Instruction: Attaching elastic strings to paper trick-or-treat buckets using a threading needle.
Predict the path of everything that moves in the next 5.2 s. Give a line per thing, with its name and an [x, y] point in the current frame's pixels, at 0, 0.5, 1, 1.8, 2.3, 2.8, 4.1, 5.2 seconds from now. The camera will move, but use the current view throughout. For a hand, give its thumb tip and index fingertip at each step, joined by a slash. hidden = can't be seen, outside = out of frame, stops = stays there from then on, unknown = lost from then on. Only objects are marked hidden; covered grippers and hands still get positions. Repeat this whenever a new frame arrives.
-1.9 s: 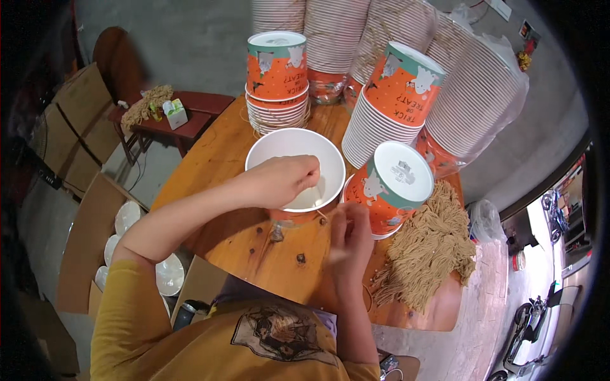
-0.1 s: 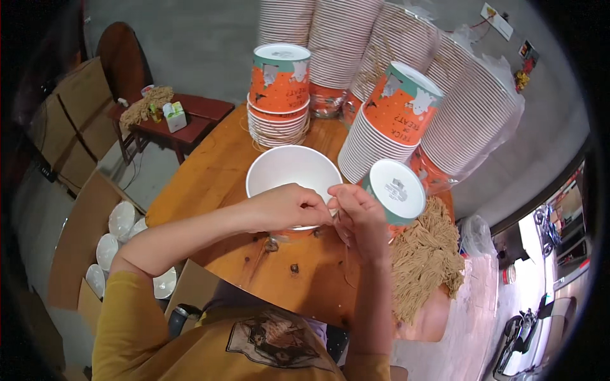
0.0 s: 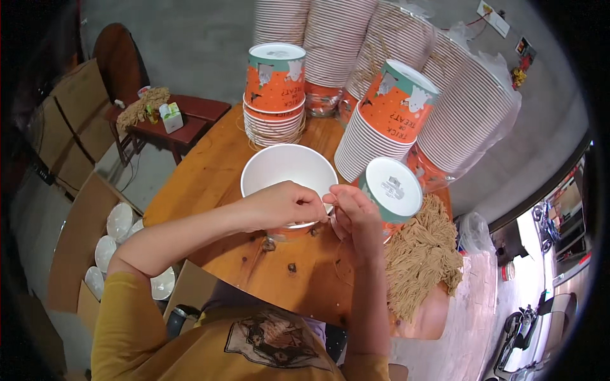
orange paper bucket with white interior: [289, 187] [289, 189] [289, 188] [295, 188] [294, 190] [299, 189] stops
tan elastic string: [336, 243] [320, 221] [328, 220] [317, 220] [317, 225] [318, 228] [318, 223] [322, 225]
left hand: [321, 214]/[319, 222] [320, 212]/[320, 221] [307, 224]/[323, 213] [310, 228]/[316, 219] [311, 234]/[309, 227] [308, 227]/[307, 221] [312, 225]/[308, 220] [316, 226]/[321, 217]
right hand: [342, 188]/[332, 188] [323, 224]/[329, 223] [338, 225]/[338, 222] [320, 223]/[325, 220] [321, 228]/[327, 227] [317, 234]/[325, 233] [319, 228]/[324, 227] [326, 230]/[332, 227]

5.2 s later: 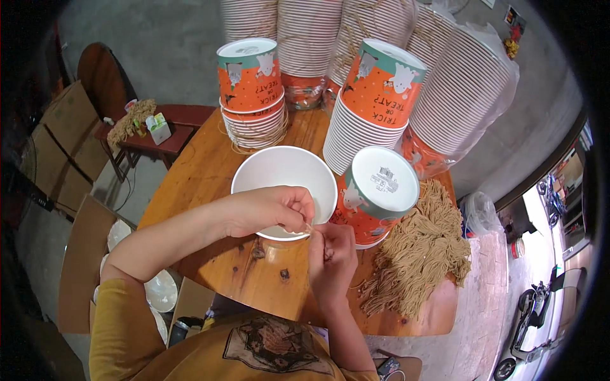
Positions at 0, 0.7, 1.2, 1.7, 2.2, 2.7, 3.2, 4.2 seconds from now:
tan elastic string: [311, 229] [314, 233] [315, 229] [312, 231] [314, 232] [313, 233] [313, 234] [313, 243]
left hand: [304, 231]/[308, 220] [313, 229]/[309, 221] [310, 229]/[312, 219] [299, 229]/[299, 226] [300, 238]/[297, 232] [301, 233]/[298, 229] [303, 232]/[298, 228] [302, 230]/[293, 220]
right hand: [316, 234]/[321, 230] [317, 230]/[324, 228] [317, 235]/[323, 231] [318, 236]/[324, 231] [319, 238]/[324, 234] [317, 241]/[324, 233] [317, 238]/[324, 234] [324, 259]/[331, 250]

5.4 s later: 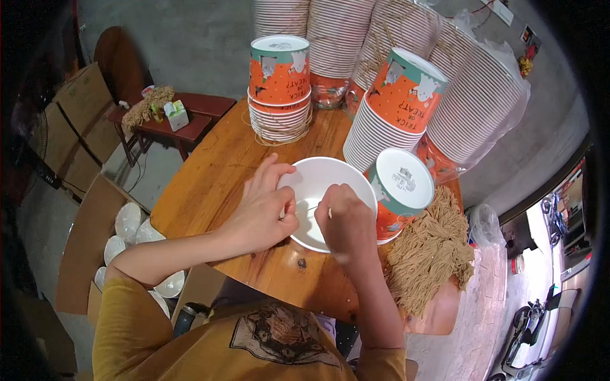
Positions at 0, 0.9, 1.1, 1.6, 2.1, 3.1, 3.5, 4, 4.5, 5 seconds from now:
orange paper bucket with white interior: [324, 203] [312, 199] [285, 193] [277, 189] [280, 193] [283, 191] [286, 188] [286, 189] [285, 189] [294, 191]
tan elastic string: [311, 209] [299, 193] [310, 179] [322, 181] [329, 189] [333, 189] [338, 192] [337, 190] [335, 187] [342, 185]
thin threading needle: hidden hidden hidden hidden [311, 271] [304, 248] [292, 241] [294, 237] [291, 232] [295, 248]
left hand: [290, 215]/[283, 211] [273, 187]/[272, 180] [262, 164]/[268, 162] [326, 261]/[324, 216] [295, 287]/[298, 274] [282, 229]/[286, 220] [293, 238]/[290, 227] [293, 237]/[289, 226] [286, 236]/[292, 220] [284, 251]/[294, 240]
right hand: [323, 205]/[331, 205] [310, 198]/[317, 199] [342, 184]/[334, 182] [352, 199]/[343, 187] [354, 217]/[352, 210] [309, 262]/[311, 256] [301, 247]/[305, 232] [301, 246]/[302, 236] [301, 243]/[302, 234] [299, 255]/[300, 246]

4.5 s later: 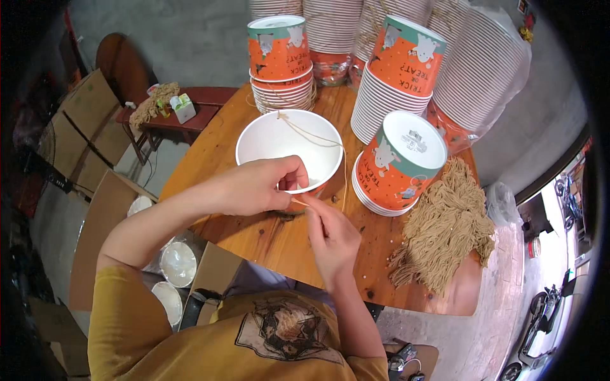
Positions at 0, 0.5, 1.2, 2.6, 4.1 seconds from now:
tan elastic string: [342, 152] [349, 150] [349, 147] [334, 138] [324, 131]
thin threading needle: [298, 202] [303, 218] [309, 189] hidden hidden
left hand: [293, 205]/[299, 188] [291, 221]/[300, 206] [302, 197]/[305, 182] [311, 189]/[312, 191] [320, 177]/[332, 160]
right hand: [310, 214]/[310, 203] [308, 226]/[309, 217] [325, 214]/[330, 215] [322, 203]/[325, 206] [329, 178]/[329, 179]

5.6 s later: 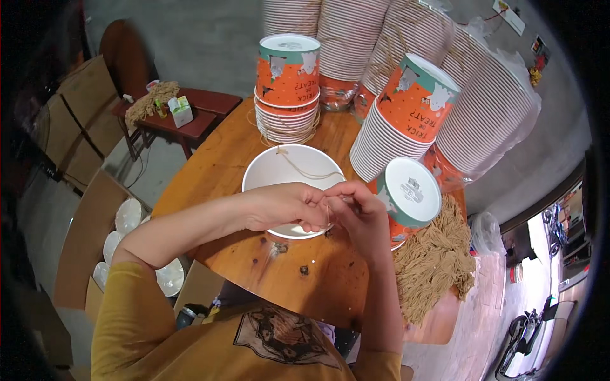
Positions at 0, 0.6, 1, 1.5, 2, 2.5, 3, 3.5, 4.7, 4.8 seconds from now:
orange paper bucket with white interior: [293, 190] [295, 190] [296, 189] [299, 191] [303, 191] [301, 191] [303, 196] [301, 194] [306, 192] [306, 192]
tan elastic string: [326, 175] [311, 187] [331, 184] [323, 186] [325, 188] [324, 185] [318, 189] [310, 182] [319, 185] [320, 185]
left hand: [324, 223]/[325, 225] [330, 214]/[334, 219] [332, 212]/[336, 214] [333, 219]/[336, 218] [332, 230]/[332, 225] [334, 217]/[333, 217] [336, 220]/[337, 217] [330, 226]/[337, 211] [329, 221]/[326, 218] [330, 222]/[327, 218]
right hand: [330, 200]/[327, 195] [338, 198]/[339, 192] [341, 220]/[350, 215] [349, 216]/[347, 220] [350, 214]/[348, 218] [350, 217]/[350, 222] [337, 229]/[341, 230] [341, 228]/[345, 225] [336, 229]/[343, 228] [336, 230]/[343, 229]

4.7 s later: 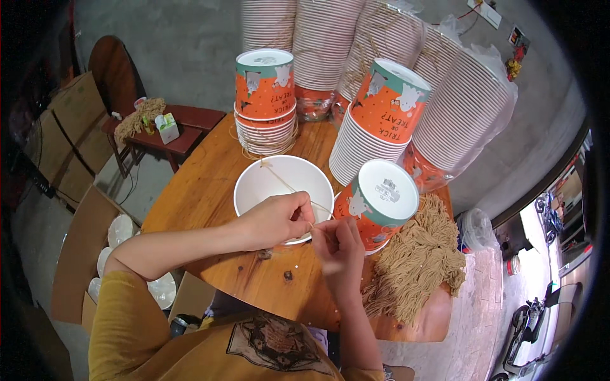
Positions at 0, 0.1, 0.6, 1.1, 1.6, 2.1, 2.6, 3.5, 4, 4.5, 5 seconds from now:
tan elastic string: [295, 191] [296, 191] [311, 201] [315, 205] [315, 209] [287, 192] [293, 190] [313, 205] [295, 191] [314, 206] [308, 199]
left hand: [307, 226]/[305, 224] [308, 227]/[306, 223] [312, 226]/[317, 204] [315, 229]/[319, 199] [318, 228]/[313, 201] [313, 233]/[319, 202] [317, 229]/[321, 205] [317, 229]/[319, 209] [312, 232]/[321, 212] [316, 232]/[323, 213] [311, 229]/[309, 227]
right hand: [315, 233]/[322, 232] [315, 234]/[322, 233] [323, 231]/[331, 225] [328, 235]/[327, 225] [332, 240]/[327, 227] [326, 237]/[326, 227] [327, 220]/[327, 224] [326, 231]/[329, 228] [324, 233]/[329, 229] stops

